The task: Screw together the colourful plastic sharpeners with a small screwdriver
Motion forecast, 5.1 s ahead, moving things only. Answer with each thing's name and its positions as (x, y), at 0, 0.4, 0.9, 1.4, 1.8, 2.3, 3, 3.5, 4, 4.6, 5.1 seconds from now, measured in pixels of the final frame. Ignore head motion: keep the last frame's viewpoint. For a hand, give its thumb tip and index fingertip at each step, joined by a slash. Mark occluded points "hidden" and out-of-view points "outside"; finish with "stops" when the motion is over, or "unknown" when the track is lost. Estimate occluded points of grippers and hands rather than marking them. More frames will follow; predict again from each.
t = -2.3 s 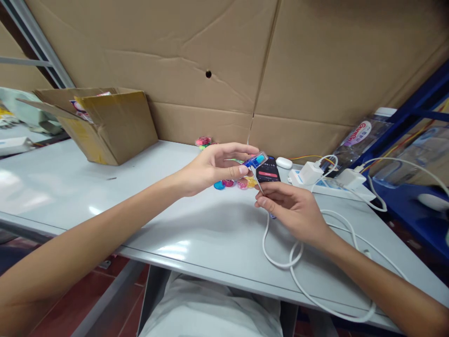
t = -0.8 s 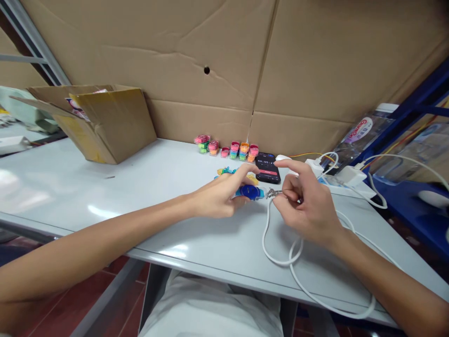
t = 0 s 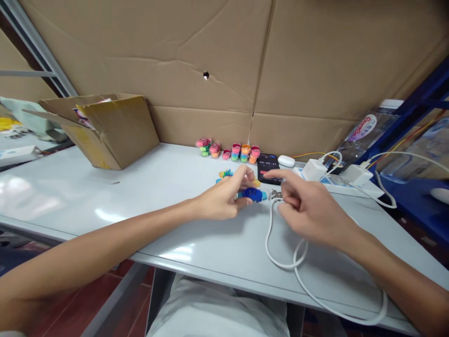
small screwdriver with red-purple handle: (286, 194) (290, 192) (294, 190) (300, 187) (279, 192) (275, 185) (277, 195) (274, 197) (272, 201) (278, 199) (274, 203)
blue plastic sharpener: (253, 195) (253, 186) (258, 185) (259, 181) (245, 178) (241, 177) (242, 189) (241, 192) (243, 191) (249, 191) (250, 194)
left hand: (254, 205)/(252, 187) (255, 186)/(251, 176) (262, 191)/(258, 174) (261, 193)/(259, 175) (243, 176)/(253, 166) (244, 177)/(252, 169) (247, 193)/(250, 188) (250, 194)/(254, 189) (252, 192)/(257, 187) (256, 195)/(259, 187) (258, 193)/(260, 187)
right hand: (284, 207)/(260, 184) (272, 189)/(269, 190) (268, 196)/(262, 192) (273, 187)/(267, 185) (273, 191)/(260, 196) (270, 187)/(258, 182) (267, 198)/(268, 198) (260, 195)/(257, 198) (261, 201)/(254, 196) (263, 197)/(264, 190) (269, 194)/(258, 189)

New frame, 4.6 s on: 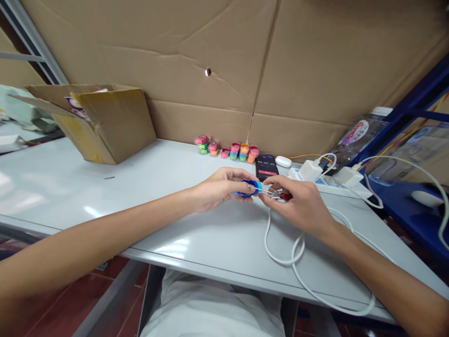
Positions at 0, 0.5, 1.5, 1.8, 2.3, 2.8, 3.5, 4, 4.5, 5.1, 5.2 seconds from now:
small screwdriver with red-purple handle: (277, 197) (275, 200) (275, 205) (272, 209) (277, 209) (269, 189) (280, 194) (277, 188) (278, 187) (281, 184) (282, 184)
blue plastic sharpener: (250, 188) (251, 191) (243, 204) (243, 192) (237, 190) (237, 167) (254, 171) (245, 168) (246, 165) (251, 163) (252, 163)
left hand: (257, 192)/(260, 185) (259, 190)/(261, 184) (257, 203)/(255, 190) (270, 207)/(268, 197) (247, 207)/(260, 181) (255, 179)/(253, 160) (256, 168)/(265, 165) (249, 163)/(254, 175) (246, 158)/(251, 171) (256, 163)/(262, 166) (257, 167)/(264, 163)
right hand: (263, 194)/(264, 188) (270, 192)/(259, 186) (260, 206)/(253, 197) (261, 205)/(256, 210) (262, 207)/(257, 197) (272, 193)/(257, 193) (275, 193)/(264, 188) (276, 191)/(267, 186) (276, 188)/(270, 185) (282, 186)/(275, 185) (283, 187)/(276, 187)

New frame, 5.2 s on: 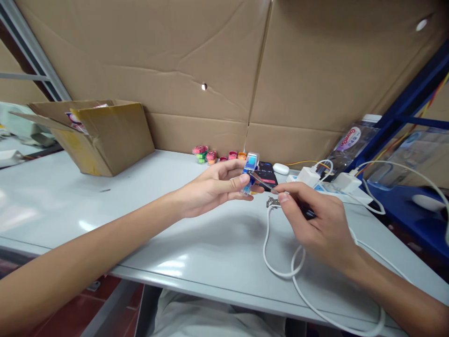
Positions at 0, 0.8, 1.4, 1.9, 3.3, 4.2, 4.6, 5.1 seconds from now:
small screwdriver with red-purple handle: (279, 194) (280, 193) (281, 193) (288, 195) (294, 181) (293, 182) (292, 184) (300, 181)
left hand: (253, 177)/(260, 173) (251, 176)/(261, 173) (252, 179)/(259, 174) (249, 178)/(253, 175) (252, 184)/(257, 172) (254, 187)/(258, 173) (253, 189)/(256, 175) (250, 188)/(253, 176)
right hand: (281, 197)/(274, 197) (285, 196)/(276, 197) (284, 196)/(276, 200) (278, 195)/(276, 191) (297, 177)/(306, 163) (294, 177)/(302, 164) (294, 177)/(300, 166) (298, 177)/(297, 175)

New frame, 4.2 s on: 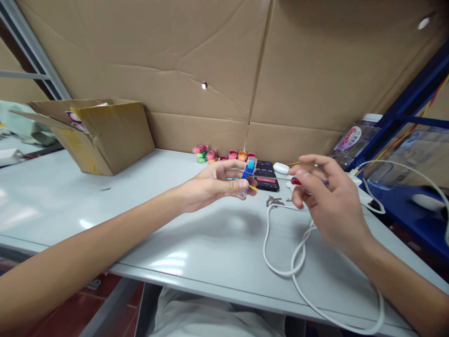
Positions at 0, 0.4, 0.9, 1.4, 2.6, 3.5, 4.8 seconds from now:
small screwdriver with red-purple handle: (293, 181) (292, 183) (300, 180) (288, 192) (279, 193) (270, 202) (272, 215)
blue plastic sharpener: (248, 173) (248, 175) (243, 178) (245, 199) (249, 198) (243, 199) (241, 220)
left hand: (254, 186)/(258, 172) (253, 187)/(257, 174) (250, 187)/(253, 175) (245, 209)/(253, 189) (253, 199)/(259, 201) (247, 199)/(247, 204) (270, 214)/(265, 213)
right hand: (294, 176)/(302, 163) (294, 176)/(300, 165) (298, 176)/(297, 173) (281, 190)/(278, 194) (262, 194)/(260, 189) (256, 204)/(252, 198) (251, 218)/(246, 199)

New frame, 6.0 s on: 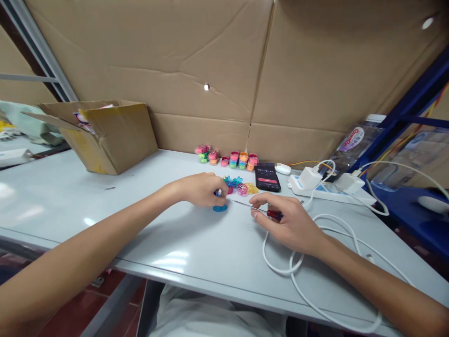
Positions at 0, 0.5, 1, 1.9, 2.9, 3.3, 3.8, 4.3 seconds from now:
small screwdriver with red-purple handle: (268, 213) (270, 204) (270, 199) (276, 205) (270, 217) (271, 224) (265, 219) (262, 221)
blue plastic sharpener: (218, 193) (246, 204) (241, 210) (255, 201) (50, 71) hidden hidden hidden
left hand: (225, 201)/(221, 206) (257, 190)/(256, 201) (255, 187)/(248, 192) (255, 186)/(239, 189) (83, 84)/(41, 68) (99, 106)/(93, 110) (202, 157)/(203, 160) (218, 167)/(222, 164)
right hand: (255, 212)/(250, 207) (249, 207)/(251, 197) (252, 205)/(258, 197) (253, 206)/(259, 197) (256, 212)/(257, 217) (256, 217)/(256, 223) (251, 220)/(252, 218) (250, 223)/(250, 226)

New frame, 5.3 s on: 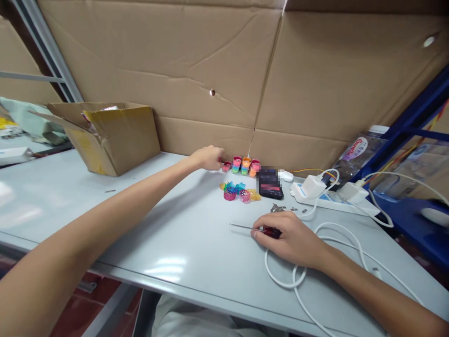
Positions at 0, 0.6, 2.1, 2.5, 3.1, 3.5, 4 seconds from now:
small screwdriver with red-purple handle: (264, 230) (264, 229) (276, 208) (275, 208) (271, 208) (276, 210) (246, 186)
pink plastic sharpener: hidden (208, 171) (238, 225) stops
left hand: (221, 168)/(223, 162) (211, 176)/(205, 179) (242, 199)/(243, 194) (227, 190)/(236, 184) (232, 198)/(233, 195) (244, 204)/(245, 208) (241, 212)/(242, 219)
right hand: (255, 232)/(254, 237) (256, 230)/(253, 232) (271, 211)/(263, 202) (273, 212)/(273, 209) (272, 212)/(273, 202) (281, 211)/(287, 192) (236, 186)/(245, 181)

